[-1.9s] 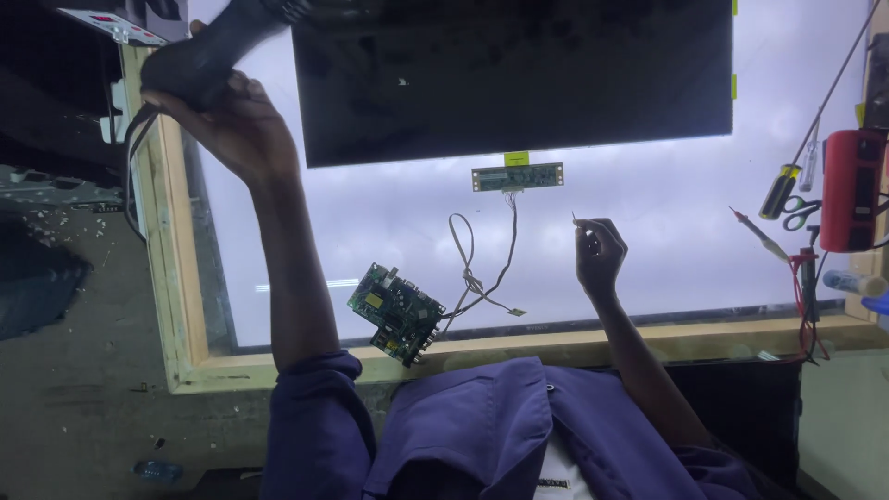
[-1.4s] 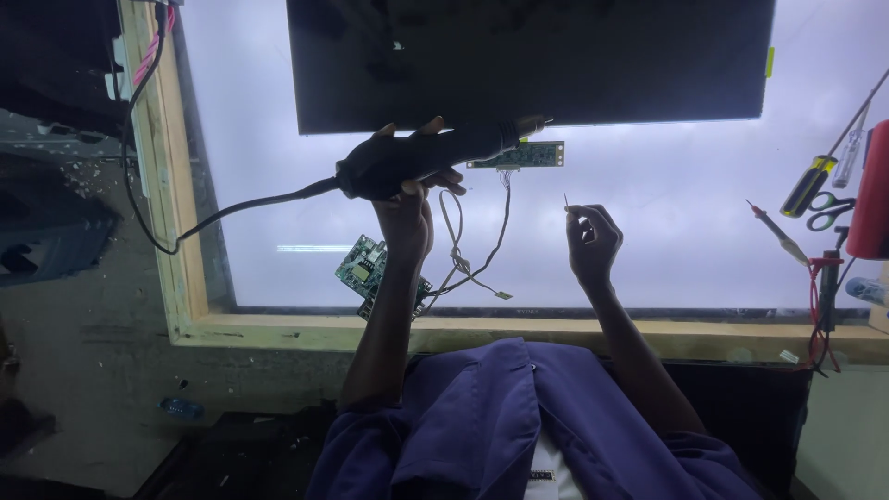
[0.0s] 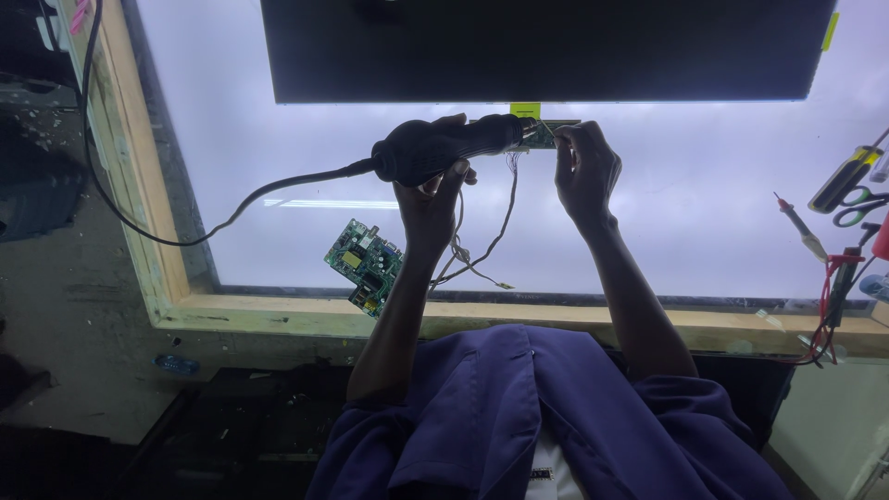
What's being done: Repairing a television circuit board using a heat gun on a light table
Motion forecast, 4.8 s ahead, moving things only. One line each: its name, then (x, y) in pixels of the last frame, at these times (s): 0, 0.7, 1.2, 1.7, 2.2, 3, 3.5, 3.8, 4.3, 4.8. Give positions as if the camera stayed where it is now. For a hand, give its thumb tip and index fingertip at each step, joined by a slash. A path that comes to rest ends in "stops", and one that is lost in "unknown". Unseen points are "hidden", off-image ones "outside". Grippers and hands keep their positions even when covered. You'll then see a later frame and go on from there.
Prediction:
black heat gun: (447, 142) (463, 136) (457, 135) (394, 157) (383, 169) (296, 310) (242, 396) (227, 450) (248, 481) (264, 479)
thin metal pin tool: (549, 129) (551, 129) (551, 129) (551, 127) (583, 123) (576, 116) (572, 114) (574, 115) (572, 118) (571, 122)
left hand: (469, 154)/(451, 137) (483, 145)/(469, 139) (479, 151)/(460, 140) (420, 163)/(384, 130) (411, 175)/(383, 147) (326, 308)/(292, 288) (229, 418)/(200, 371) (169, 494)/(166, 424) outside/(183, 451) outside/(192, 447)
right hand: (558, 135)/(554, 136) (561, 135)/(556, 137) (562, 134)/(557, 137) (568, 131)/(562, 135) (600, 134)/(589, 135) (591, 121)/(584, 125) (588, 125)/(581, 126) stops

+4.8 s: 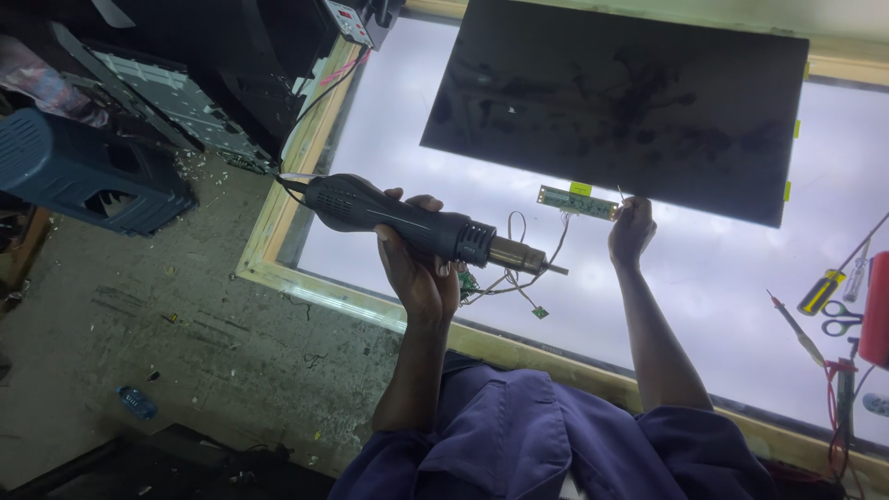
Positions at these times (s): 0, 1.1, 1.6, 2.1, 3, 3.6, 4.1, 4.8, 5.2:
black heat gun: (424, 229) (425, 203) (433, 197) (435, 198) (437, 194) (437, 196) (441, 202) (446, 197) (438, 207)
left hand: (375, 226)/(399, 188) (397, 207)/(406, 175) (405, 199)/(413, 168) (410, 198)/(416, 170) (414, 193)/(422, 166) (408, 196)/(419, 169) (397, 186)/(433, 168) (412, 174)/(450, 172) (407, 175)/(443, 168)

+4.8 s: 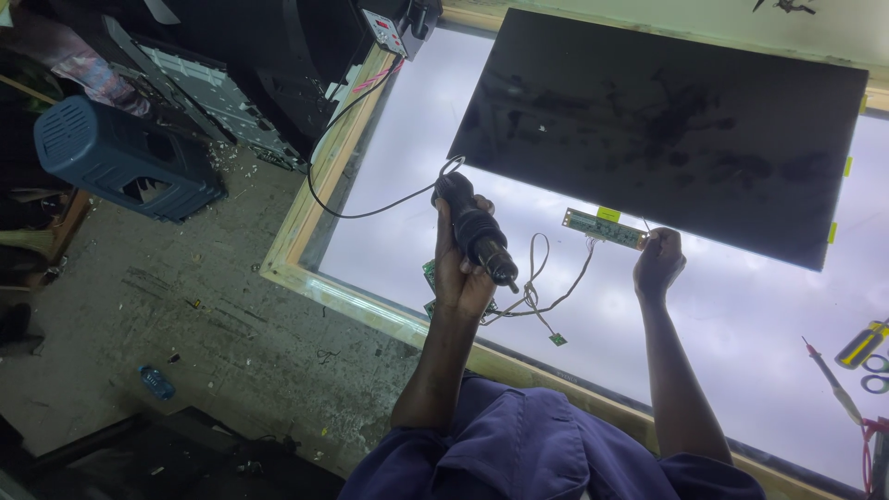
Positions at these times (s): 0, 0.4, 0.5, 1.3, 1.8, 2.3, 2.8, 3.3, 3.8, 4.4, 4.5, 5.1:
left hand: (441, 201)/(479, 202) (436, 202)/(473, 196) (435, 202)/(473, 195) (442, 201)/(475, 180) (445, 200)/(468, 184) (439, 201)/(474, 190) (444, 201)/(479, 189) (445, 203)/(477, 191) (441, 206)/(464, 190) (428, 210)/(450, 191) (431, 209)/(452, 191) (447, 205)/(459, 190)
right hand: (658, 236)/(652, 235) (659, 234)/(654, 232) (661, 235)/(657, 232) (667, 235)/(662, 235) (664, 233)/(660, 233) (658, 233)/(654, 234) (656, 234)/(652, 236) (656, 235)/(652, 236) (653, 236)/(648, 235) (642, 240)/(643, 235) stops

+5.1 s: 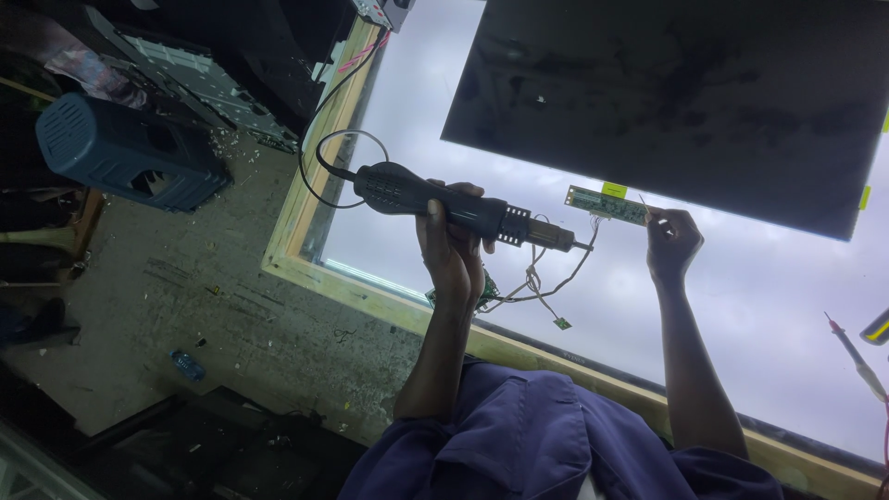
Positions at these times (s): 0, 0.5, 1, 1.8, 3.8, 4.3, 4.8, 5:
black heat gun: (458, 207) (466, 201) (566, 235) (720, 263) hidden hidden hidden (671, 268)
thin metal pin tool: (645, 206) (656, 206) (600, 276) hidden hidden hidden hidden hidden
left hand: (431, 202)/(444, 183) (440, 195)/(449, 179) (550, 245)/(551, 217) (406, 36)/(390, 7) (409, 38)/(383, 3) (415, 34)/(391, 3) (402, 38)/(375, 3) (405, 41)/(378, 2)
right hand: (650, 217)/(652, 208) (657, 214)/(658, 210) (586, 286)/(580, 271) (647, 246)/(632, 249) unknown

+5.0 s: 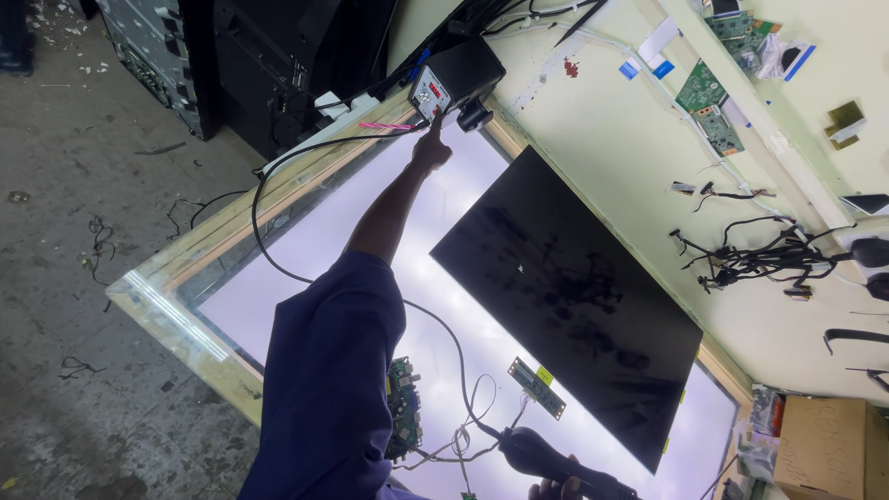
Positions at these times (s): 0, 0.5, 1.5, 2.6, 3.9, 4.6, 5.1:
black heat gun: (569, 471) (567, 472) (567, 476) outside (560, 367) stops
left hand: (445, 154)/(440, 107) (443, 154)/(440, 99) (450, 149)/(434, 110) outside (570, 384)/(565, 351) stops
right hand: (500, 456)/(501, 470) (499, 439)/(501, 452) (496, 446)/(495, 450) outside (575, 417)/(577, 414) (578, 411)/(576, 409) (581, 411)/(578, 410)

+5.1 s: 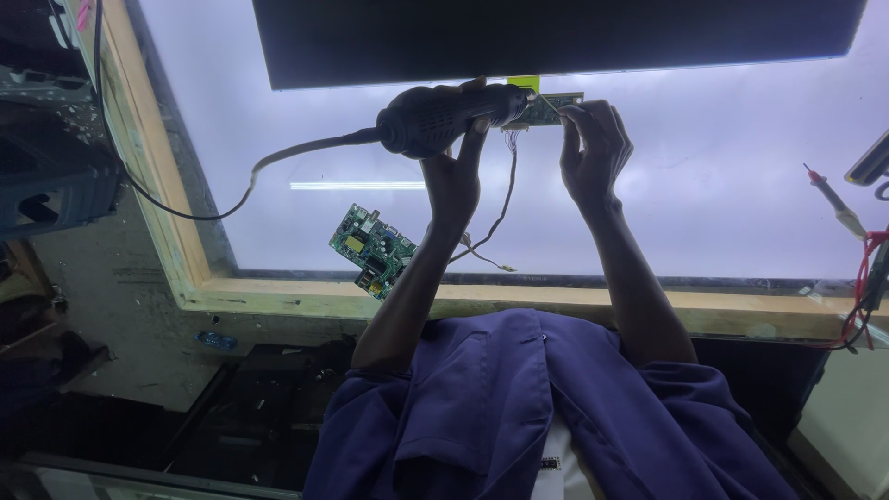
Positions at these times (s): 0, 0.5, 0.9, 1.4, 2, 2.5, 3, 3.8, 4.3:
right hand: (565, 111)/(560, 114) (562, 113)/(558, 117) (564, 112)/(558, 117) (561, 113)/(557, 114) (564, 112)/(558, 116) (564, 114)/(557, 119) (557, 116)/(551, 118) (552, 124)/(546, 124) (548, 126)/(541, 125)

